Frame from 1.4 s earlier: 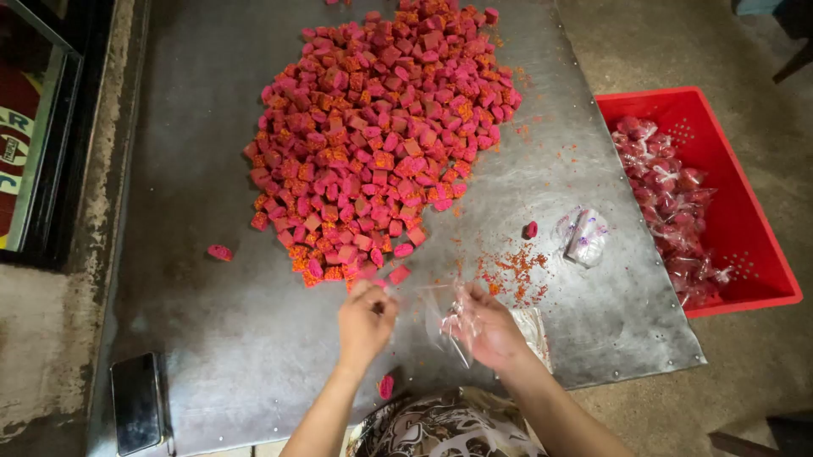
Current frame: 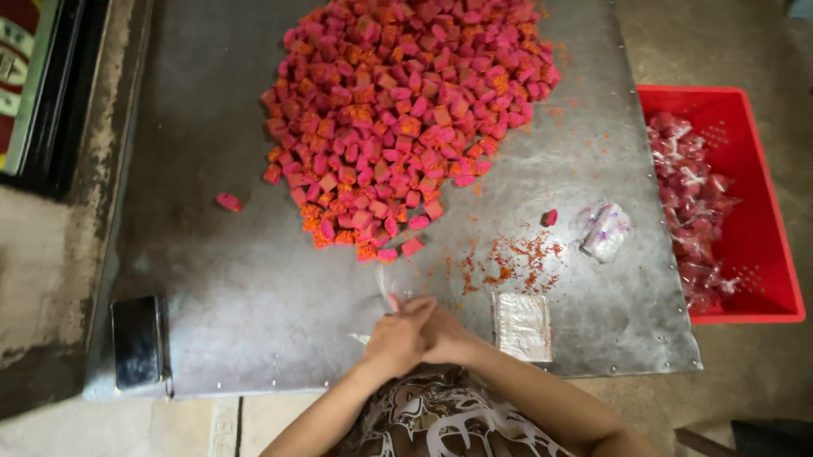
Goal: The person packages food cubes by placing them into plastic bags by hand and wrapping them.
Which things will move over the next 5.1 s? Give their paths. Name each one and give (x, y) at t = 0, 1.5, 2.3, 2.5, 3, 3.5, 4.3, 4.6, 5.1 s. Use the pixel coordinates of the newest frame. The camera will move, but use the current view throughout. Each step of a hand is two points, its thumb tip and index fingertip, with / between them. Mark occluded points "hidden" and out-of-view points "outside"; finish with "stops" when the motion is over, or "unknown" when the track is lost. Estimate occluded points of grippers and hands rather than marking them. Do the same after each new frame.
clear plastic bag: (389, 292) (393, 294) (417, 279) (423, 280) (440, 285) (439, 305) (459, 287) (436, 314) (437, 327)
handful of pink food cubes: hidden (422, 266) (462, 301) (459, 309) (432, 286) (448, 308) (460, 283) (438, 322) (437, 332)
left hand: (417, 339)/(431, 303) (368, 307)/(381, 277) (428, 309)/(440, 264) (428, 307)/(444, 265) (426, 298)/(439, 256) (413, 303)/(421, 296) (436, 300)/(444, 281) (423, 298)/(426, 300) (432, 297)/(431, 298)
right hand: (399, 344)/(394, 301) (413, 283)/(417, 253) (475, 276)/(451, 281) (466, 282)/(449, 288) (445, 321)/(444, 294) (462, 300)/(463, 295) (472, 305)/(464, 312) (470, 282)/(459, 282) (463, 308)/(458, 309)

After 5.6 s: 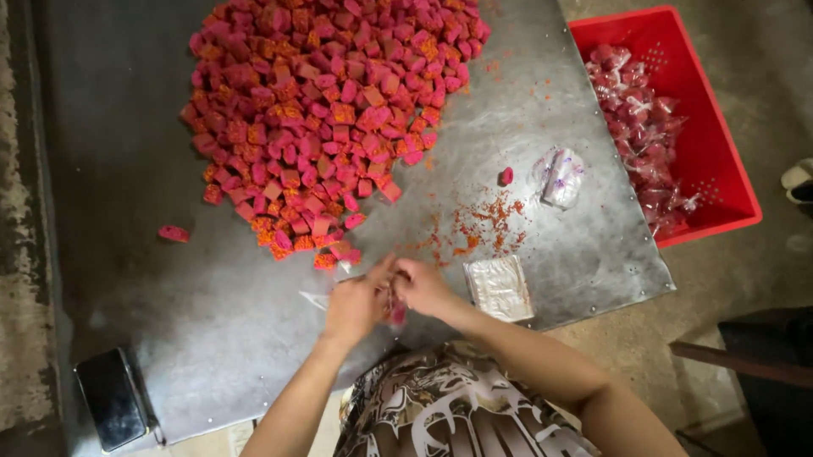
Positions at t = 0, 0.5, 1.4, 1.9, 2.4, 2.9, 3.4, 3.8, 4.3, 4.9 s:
clear plastic bag: (394, 302) (420, 313) hidden hidden hidden hidden hidden hidden hidden hidden
clear plastic bag: hidden hidden (401, 286) (405, 277) (409, 281) (406, 288) (388, 256) (396, 267) (393, 277) (272, 300)
handful of pink food cubes: (395, 310) (421, 318) hidden hidden hidden hidden hidden hidden hidden hidden
left hand: (384, 295)/(392, 263) (415, 302)/(416, 289) (376, 234)/(382, 240) (383, 282)/(382, 283) (391, 278)/(387, 286) (396, 291)/(400, 290) (359, 266)/(358, 265) (378, 285)/(360, 289) (376, 301)/(390, 283) (254, 323)/(245, 290)
right hand: (392, 278)/(390, 282) (410, 284)/(415, 288) (405, 273)/(410, 274) (443, 235)/(442, 233) (450, 236)/(454, 243) (438, 244)/(438, 235) (446, 237)/(440, 246) (418, 257)/(421, 264) (415, 267)/(406, 238) (384, 325)/(375, 297)

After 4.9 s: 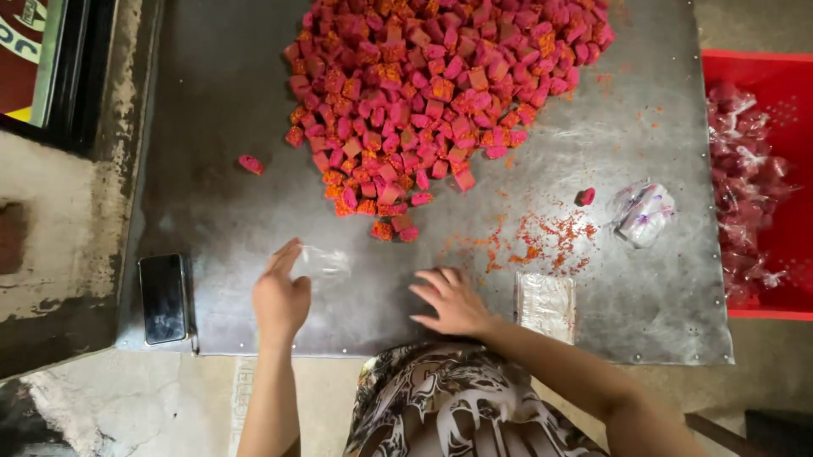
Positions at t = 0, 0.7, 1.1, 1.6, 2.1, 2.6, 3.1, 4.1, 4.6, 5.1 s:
clear plastic bag: (323, 263) (355, 266) (400, 279) (441, 246) (446, 253) (464, 296) (455, 302) (429, 323) (452, 290) (478, 318)
handful of pink food cubes: (405, 228) (410, 228) (438, 221) (476, 271) (448, 248) (472, 304) (464, 309) (439, 336) (472, 333) (511, 331)
left hand: (300, 279)/(301, 246) (332, 287)/(339, 252) (373, 287)/(387, 260) (446, 278)/(463, 242) (444, 275)/(456, 248) (441, 296)/(446, 262) (443, 299)/(450, 296) (442, 301)/(460, 264) (447, 281)/(455, 272) (475, 297)/(477, 289)
right hand: (417, 317)/(416, 287) (409, 254)/(405, 234) (433, 227)/(431, 211) (482, 250)/(458, 254) (459, 284)/(460, 270) (470, 271)/(484, 269) (476, 281)/(468, 279) (446, 289)/(441, 287) (466, 271)/(460, 275) (478, 286)/(475, 290)

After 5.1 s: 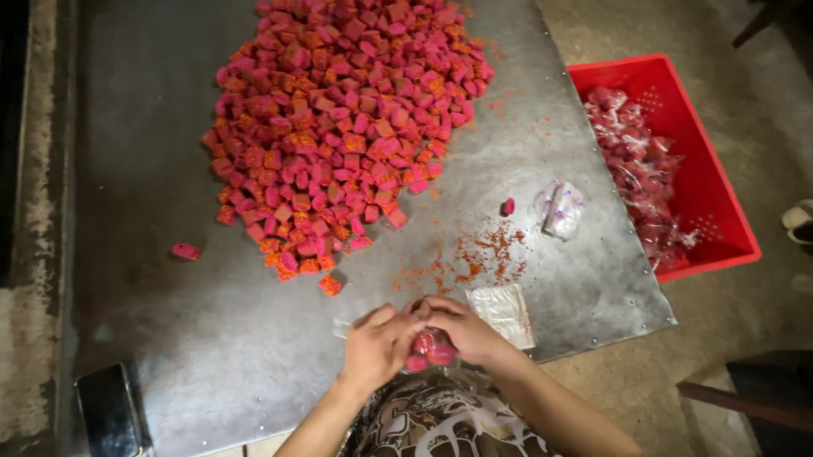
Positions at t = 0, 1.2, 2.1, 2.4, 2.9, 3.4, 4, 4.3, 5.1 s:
clear plastic bag: hidden (419, 303) (426, 332) (419, 327) (400, 303) (389, 308) (361, 328) (374, 329) (377, 305)
handful of pink food cubes: hidden hidden hidden hidden hidden hidden hidden (410, 159) (404, 284)
left hand: (418, 329)/(418, 320) (399, 298)/(397, 297) (416, 339)/(417, 337) (403, 329)/(403, 339) (373, 308)/(372, 310) (381, 340)/(389, 313) (336, 342)/(338, 312) (350, 344)/(354, 316) (366, 317)/(365, 284)
right hand: (425, 317)/(423, 321) (447, 264)/(448, 269) (425, 295)/(429, 293) (425, 299)/(430, 278) (415, 311)/(419, 304) (403, 355)/(388, 334) (376, 173)/(388, 136) (391, 166)/(410, 144) (418, 268)/(397, 274)

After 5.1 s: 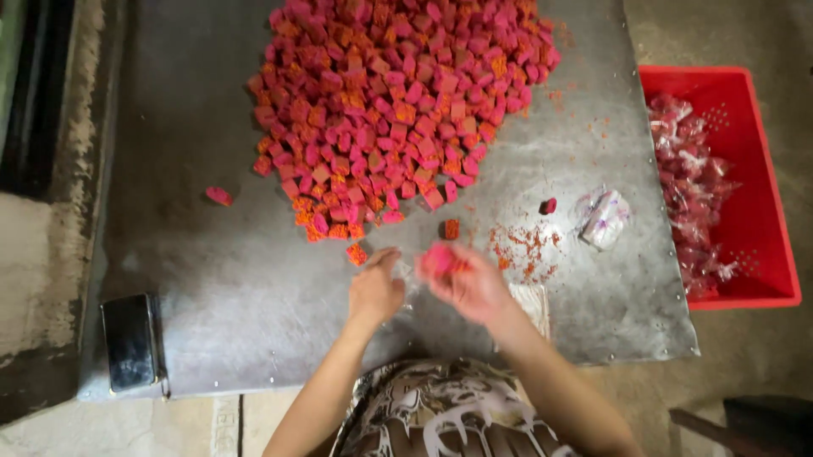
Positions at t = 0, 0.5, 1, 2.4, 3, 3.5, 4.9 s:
clear plastic bag: (408, 277) (408, 273) (397, 281) (431, 259) (431, 333) (424, 311) hidden
handful of pink food cubes: (440, 261) (408, 280) (397, 285) (426, 255) (432, 340) hidden hidden
orange-crumbed food cube: (450, 230) (450, 230) (405, 283) (448, 252) hidden hidden hidden
left hand: (395, 287)/(399, 254) (398, 298)/(406, 257) (391, 295)/(396, 254) (408, 285)/(413, 286) (428, 317)/(438, 291) (426, 304)/(429, 297) (429, 250)/(428, 265)
right hand: (458, 248)/(433, 250) (439, 264)/(433, 262) (414, 297)/(409, 272) (466, 283)/(457, 285) (431, 301)/(428, 301) (432, 301)/(431, 300) (441, 292)/(448, 287)

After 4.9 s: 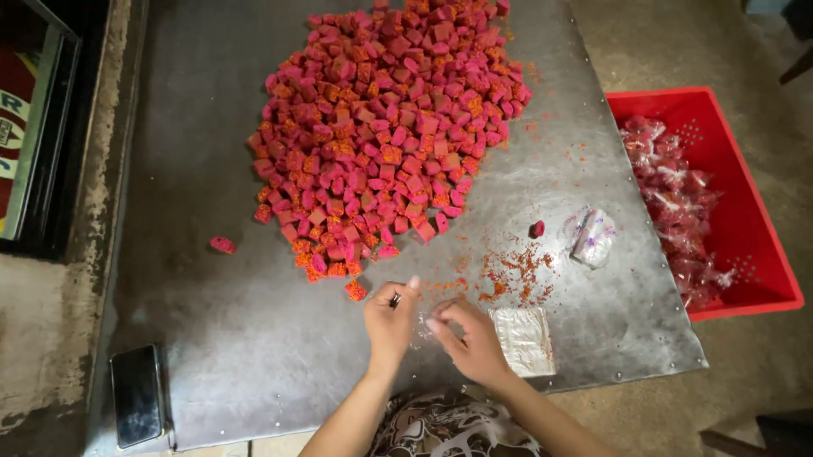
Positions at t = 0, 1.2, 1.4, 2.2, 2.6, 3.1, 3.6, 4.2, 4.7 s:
clear plastic bag: (423, 325) (438, 318) (439, 320) (417, 291) (404, 317) (408, 318) (374, 310) (379, 329) (400, 333)
handful of pink food cubes: hidden hidden hidden hidden hidden hidden hidden (450, 211) (465, 248)
left hand: (416, 283)/(416, 297) (431, 326)/(428, 330) (433, 329)/(431, 330) (407, 325)/(409, 325) (401, 339)/(418, 335) (388, 341)/(395, 308) (359, 323)/(357, 286) (360, 344)/(365, 310) (378, 346)/(388, 313)
right hand: (427, 322)/(434, 317) (457, 293)/(463, 294) (453, 298)/(458, 299) (441, 298)/(443, 285) (412, 328)/(415, 300) (431, 349)/(412, 330) (404, 343)/(398, 330) (439, 235)/(437, 211) (469, 232)/(466, 222)

